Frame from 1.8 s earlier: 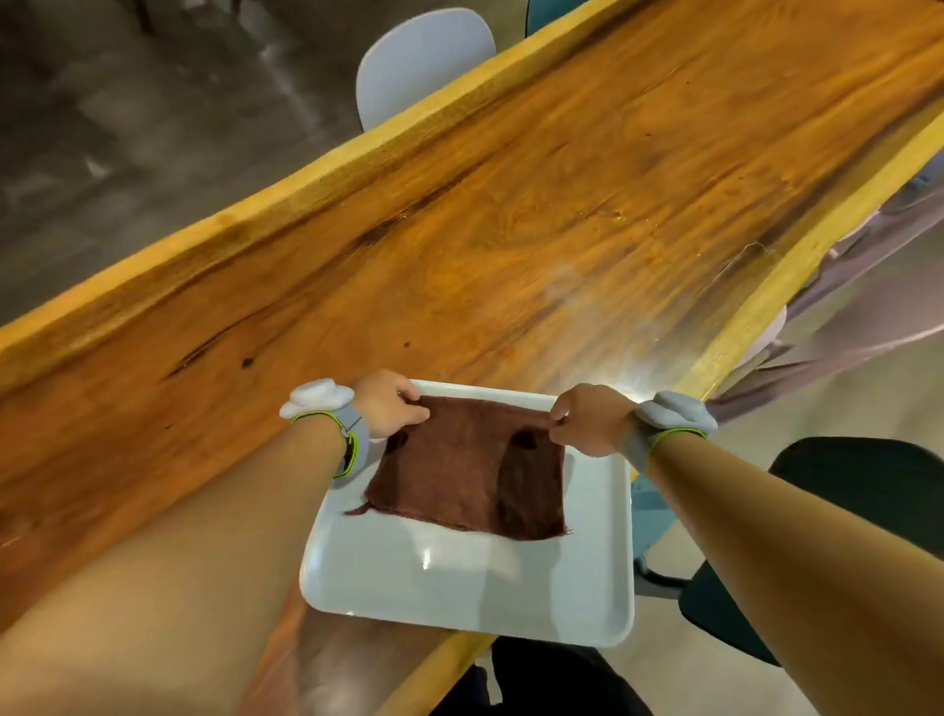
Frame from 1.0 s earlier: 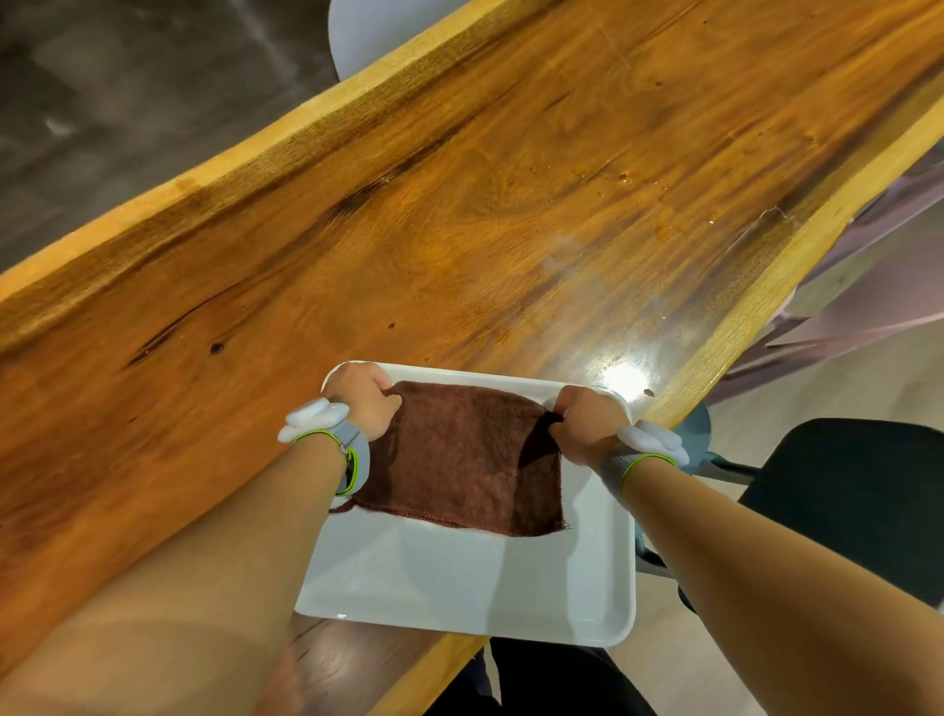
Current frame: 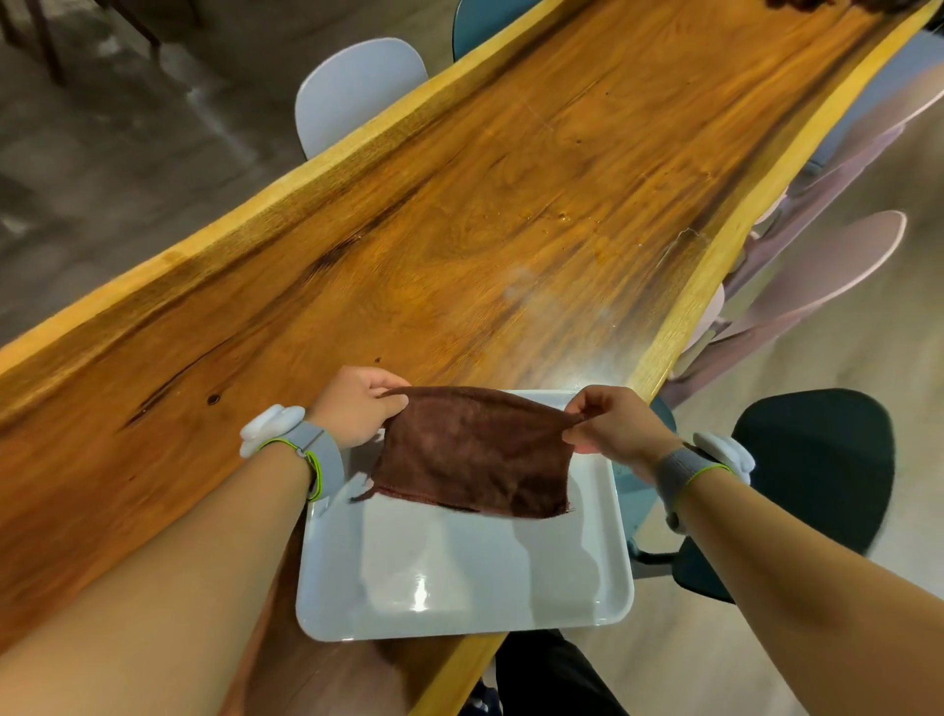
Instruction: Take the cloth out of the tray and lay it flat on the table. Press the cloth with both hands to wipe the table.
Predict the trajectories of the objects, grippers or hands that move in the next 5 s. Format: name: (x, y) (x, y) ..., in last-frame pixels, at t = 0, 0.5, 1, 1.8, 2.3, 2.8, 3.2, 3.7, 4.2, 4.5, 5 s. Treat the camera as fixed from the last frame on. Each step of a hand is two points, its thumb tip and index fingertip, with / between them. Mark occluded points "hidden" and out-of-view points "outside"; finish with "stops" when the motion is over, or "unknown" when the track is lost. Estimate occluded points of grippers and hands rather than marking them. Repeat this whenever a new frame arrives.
brown cloth: (475, 450) (521, 358) (556, 321) (546, 322) (545, 319) (545, 315) (542, 290) (542, 248) (561, 219) (577, 211) (586, 226)
left hand: (402, 399)/(411, 394) (440, 321)/(449, 317) (473, 299)/(480, 295) (492, 269)/(496, 272) (493, 261)/(491, 248) (541, 310)/(538, 279) (538, 284)/(534, 253) (542, 239)/(537, 212) (563, 210)/(555, 186) (580, 203)/(572, 180) (589, 218)/(583, 195)
right hand: (571, 440)/(569, 425) (619, 361)/(623, 344) (640, 340)/(652, 325) (623, 310)/(622, 306) (614, 292)/(614, 280) (553, 321)/(560, 299) (545, 296)/(551, 273) (548, 251)/(553, 228) (568, 220)/(570, 198) (586, 210)/(587, 192) (594, 227)/(598, 207)

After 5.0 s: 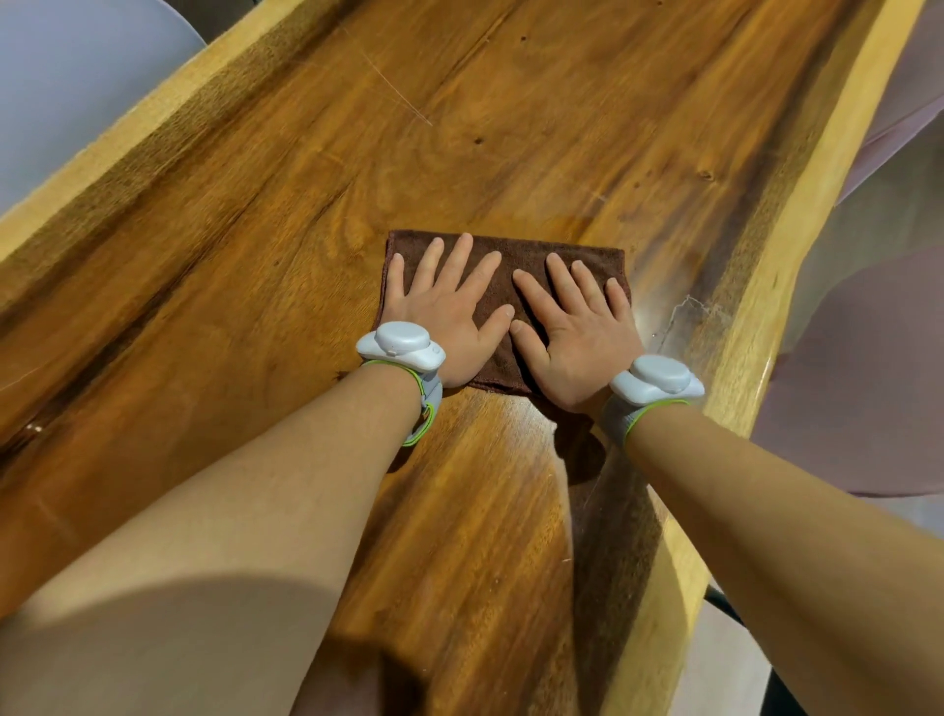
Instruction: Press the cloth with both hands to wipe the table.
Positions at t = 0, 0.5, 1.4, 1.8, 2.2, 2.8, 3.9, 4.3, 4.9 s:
brown cloth: (504, 313) (523, 415) (545, 569) (580, 459) (623, 364) (640, 266) (558, 381) (500, 469) (453, 570)
left hand: (506, 303)/(493, 249) (523, 416)/(513, 348) (551, 582)/(561, 496) (587, 464)/(593, 390) (628, 367)/(636, 301) (646, 260)/(651, 205) (554, 386)/(560, 324) (495, 476)/(498, 400) (442, 578)/(441, 488)
right hand: (517, 320)/(522, 270) (533, 439)/(545, 378) (541, 619)/(562, 532) (578, 496)/(597, 426) (617, 394)/(632, 340) (639, 283)/(655, 237) (547, 414)/(573, 355) (494, 505)/(519, 428) (455, 612)/(469, 514)

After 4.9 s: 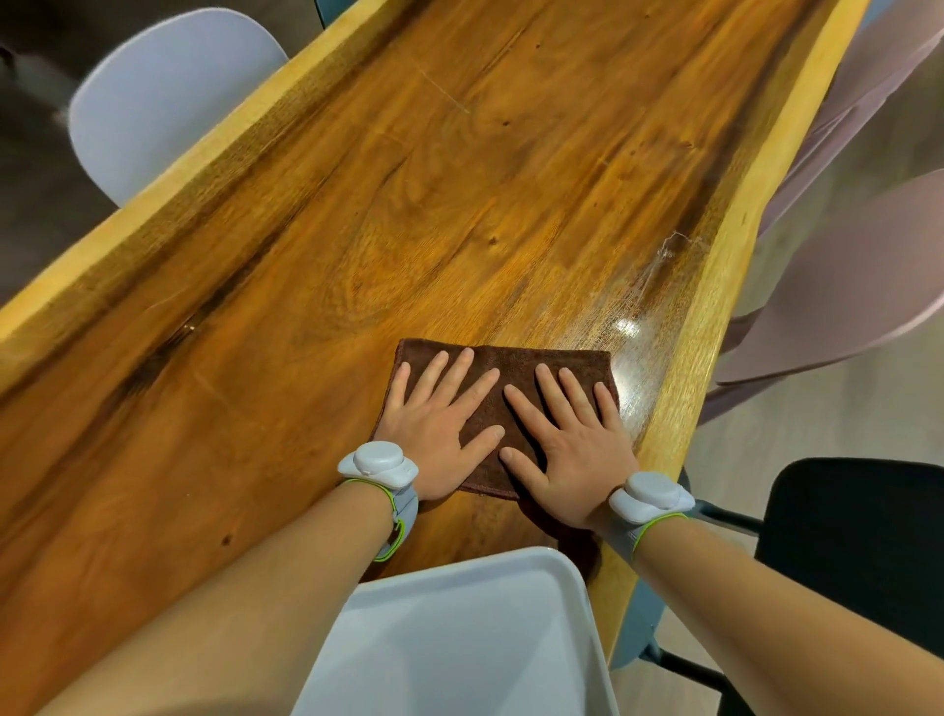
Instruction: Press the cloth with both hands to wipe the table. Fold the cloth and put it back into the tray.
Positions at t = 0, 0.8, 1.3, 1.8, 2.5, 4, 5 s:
brown cloth: (503, 421) (503, 431) (504, 429) (500, 429) (476, 437) outside (377, 706)
left hand: (496, 423)/(492, 363) (411, 389)/(387, 366) (404, 405)/(391, 416) (409, 393)/(398, 388) (343, 400)/(341, 389) outside (242, 630)/(234, 628)
right hand: (506, 446)/(512, 386) (611, 389)/(612, 386) (624, 423)/(632, 417) (605, 416)/(604, 420) (610, 393)/(607, 392) (526, 711)/(528, 705) (499, 574)/(494, 568)

